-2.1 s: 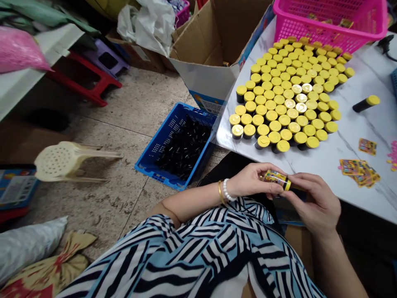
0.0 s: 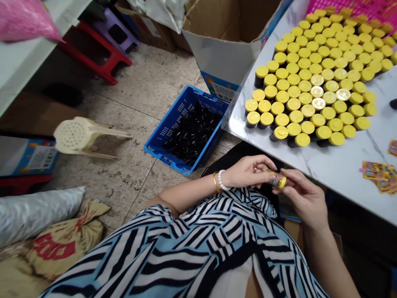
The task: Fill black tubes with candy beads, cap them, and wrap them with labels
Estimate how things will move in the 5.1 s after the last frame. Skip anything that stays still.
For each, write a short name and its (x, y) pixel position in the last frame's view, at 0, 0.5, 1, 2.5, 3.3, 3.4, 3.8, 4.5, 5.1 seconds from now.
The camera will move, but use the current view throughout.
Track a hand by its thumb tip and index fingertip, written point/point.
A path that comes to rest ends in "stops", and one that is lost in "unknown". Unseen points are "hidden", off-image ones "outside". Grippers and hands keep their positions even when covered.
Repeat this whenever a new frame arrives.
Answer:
black tube with yellow cap and label: (276, 179) (275, 192) (277, 186) (265, 178) (269, 180) (268, 180) (262, 183) (258, 185) (260, 179)
left hand: (279, 179)/(277, 174) (281, 182)/(279, 182) (281, 180)/(280, 175) (267, 185)/(268, 174) (270, 175)/(261, 172) (271, 178)/(263, 170) (268, 192)/(268, 182) (267, 189)/(264, 186) (266, 186)/(262, 177)
right hand: (281, 188)/(282, 174) (279, 196)/(280, 190) (284, 190)/(283, 182) (266, 189)/(272, 176) (269, 189)/(275, 175) (268, 189)/(273, 176) (267, 195)/(271, 184) (260, 195)/(265, 185) (263, 188)/(267, 180)

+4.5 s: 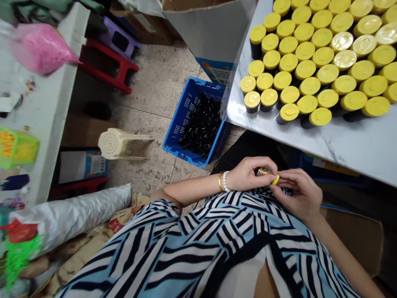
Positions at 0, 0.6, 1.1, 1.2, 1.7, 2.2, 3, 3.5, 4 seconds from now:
black tube with yellow cap and label: (269, 175) (271, 169) (275, 166) (275, 166) (273, 169) (272, 173) outside hidden hidden
left hand: (279, 181)/(276, 177) (277, 177)/(274, 167) (276, 171)/(275, 160) (276, 171)/(274, 160) (277, 175)/(275, 163) (276, 170)/(274, 172) (281, 166)/(282, 167) (273, 168)/(272, 170) (284, 166)/(283, 163)
right hand: (272, 186)/(277, 175) (274, 179)/(279, 169) (282, 171)/(281, 163) (280, 169)/(281, 163) (279, 178)/(279, 166) (276, 178)/(276, 171) outside outside outside/(391, 138)

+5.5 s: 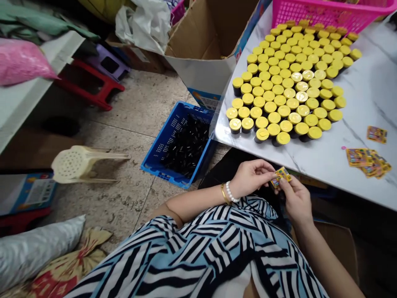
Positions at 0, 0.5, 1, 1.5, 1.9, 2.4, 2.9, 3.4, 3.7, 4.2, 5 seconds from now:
black tube with yellow cap: hidden hidden hidden hidden hidden hidden hidden (266, 182) (281, 183) (272, 177) (263, 180)
colorful printed label: (281, 176) (279, 180) (273, 173) (272, 171) (270, 172) (272, 171) (268, 172) (256, 174) (261, 173) (262, 171) (257, 175)
left hand: (279, 174)/(274, 172) (276, 176)/(273, 173) (273, 174)/(267, 172) (267, 173)/(260, 169) (266, 173)/(260, 164) (266, 174)/(259, 164) (266, 174)/(260, 171) (260, 169)/(256, 170) (261, 170)/(259, 170) (263, 167)/(262, 168) (264, 187)/(265, 177)
right hand: (284, 179)/(280, 180) (281, 180)/(276, 188) (272, 178)/(269, 181) (270, 175)/(268, 175) (268, 175)/(266, 176) (267, 173)/(267, 177) (265, 174)/(264, 179) (261, 184)/(260, 181) (282, 187)/(284, 176) (273, 183)/(277, 174) (270, 191)/(270, 176)

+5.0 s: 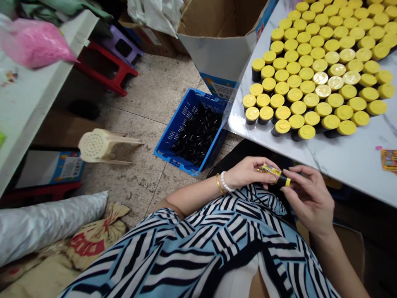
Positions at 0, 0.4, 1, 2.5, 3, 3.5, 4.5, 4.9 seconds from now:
colorful printed label: (272, 171) (276, 175) (279, 179) hidden hidden hidden hidden hidden
colorful printed label: hidden hidden hidden outside (294, 177) (282, 176) (281, 172) (285, 195)
left hand: (280, 184)/(280, 173) (281, 184)/(281, 172) (282, 174)/(280, 175) (287, 186)/(286, 182) (299, 174)/(290, 174) (277, 174)/(271, 177) (280, 174)/(280, 173) (284, 197)/(283, 180)
right hand: (285, 188)/(286, 173) (282, 187)/(286, 177) (284, 184)/(282, 177) outside (293, 180)/(296, 167) (287, 174)/(284, 179) (333, 159)/(336, 154) (283, 189)/(282, 177)

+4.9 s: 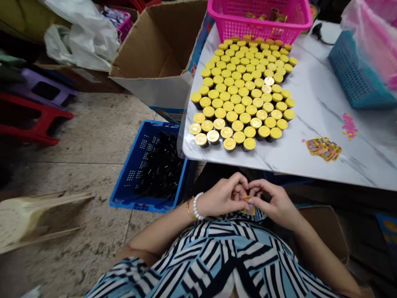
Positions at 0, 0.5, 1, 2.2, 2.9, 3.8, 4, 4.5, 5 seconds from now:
colorful printed label: (249, 205) (247, 198) (251, 187) (240, 190) (242, 186) (249, 181) (246, 180) (243, 180) (239, 182)
colorful printed label: hidden hidden hidden hidden hidden (289, 162) (283, 171) (254, 188) (272, 163)
left hand: (251, 206)/(247, 190) (252, 194)/(253, 174) (247, 192)/(244, 188) (242, 189)/(241, 191) (242, 183)/(241, 188) (247, 179)/(244, 181) (246, 179)/(244, 180) (243, 179)/(242, 180) (238, 180)/(237, 181)
right hand: (249, 199)/(246, 188) (255, 199)/(255, 201) (254, 196)/(252, 197) (278, 173)/(276, 166) (338, 125)/(343, 123) (288, 173)/(289, 165) (286, 182)/(286, 175) (252, 186)/(257, 173) (280, 161)/(282, 165)

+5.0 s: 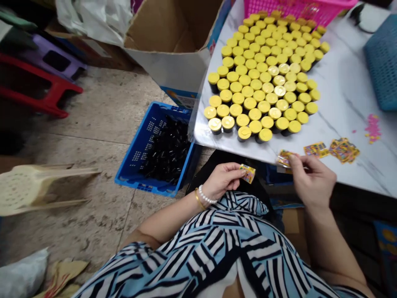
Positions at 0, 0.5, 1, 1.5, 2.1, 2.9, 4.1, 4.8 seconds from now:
black tube with yellow cap: (293, 128) (293, 129) (312, 151) (267, 173) (272, 179) (262, 172) (251, 175) (250, 174)
colorful printed label: (247, 174) (252, 171) (249, 166) (253, 170) (259, 176) (260, 170) (250, 173) (250, 172)
colorful printed label: (286, 159) (295, 148) stops
left hand: (248, 171)/(246, 173) (252, 167)/(251, 168) (249, 164)/(248, 165) (251, 165)/(252, 167) (252, 184)/(252, 159) (266, 188)/(266, 166) (256, 180)/(258, 169) (256, 176)/(255, 170)
right hand: (295, 157)/(295, 162) (290, 135)/(298, 135) (301, 156)/(328, 137) (270, 176)/(273, 166) (273, 184)/(281, 171) (265, 184)/(275, 170) (255, 187)/(260, 174) (256, 185)/(260, 172)

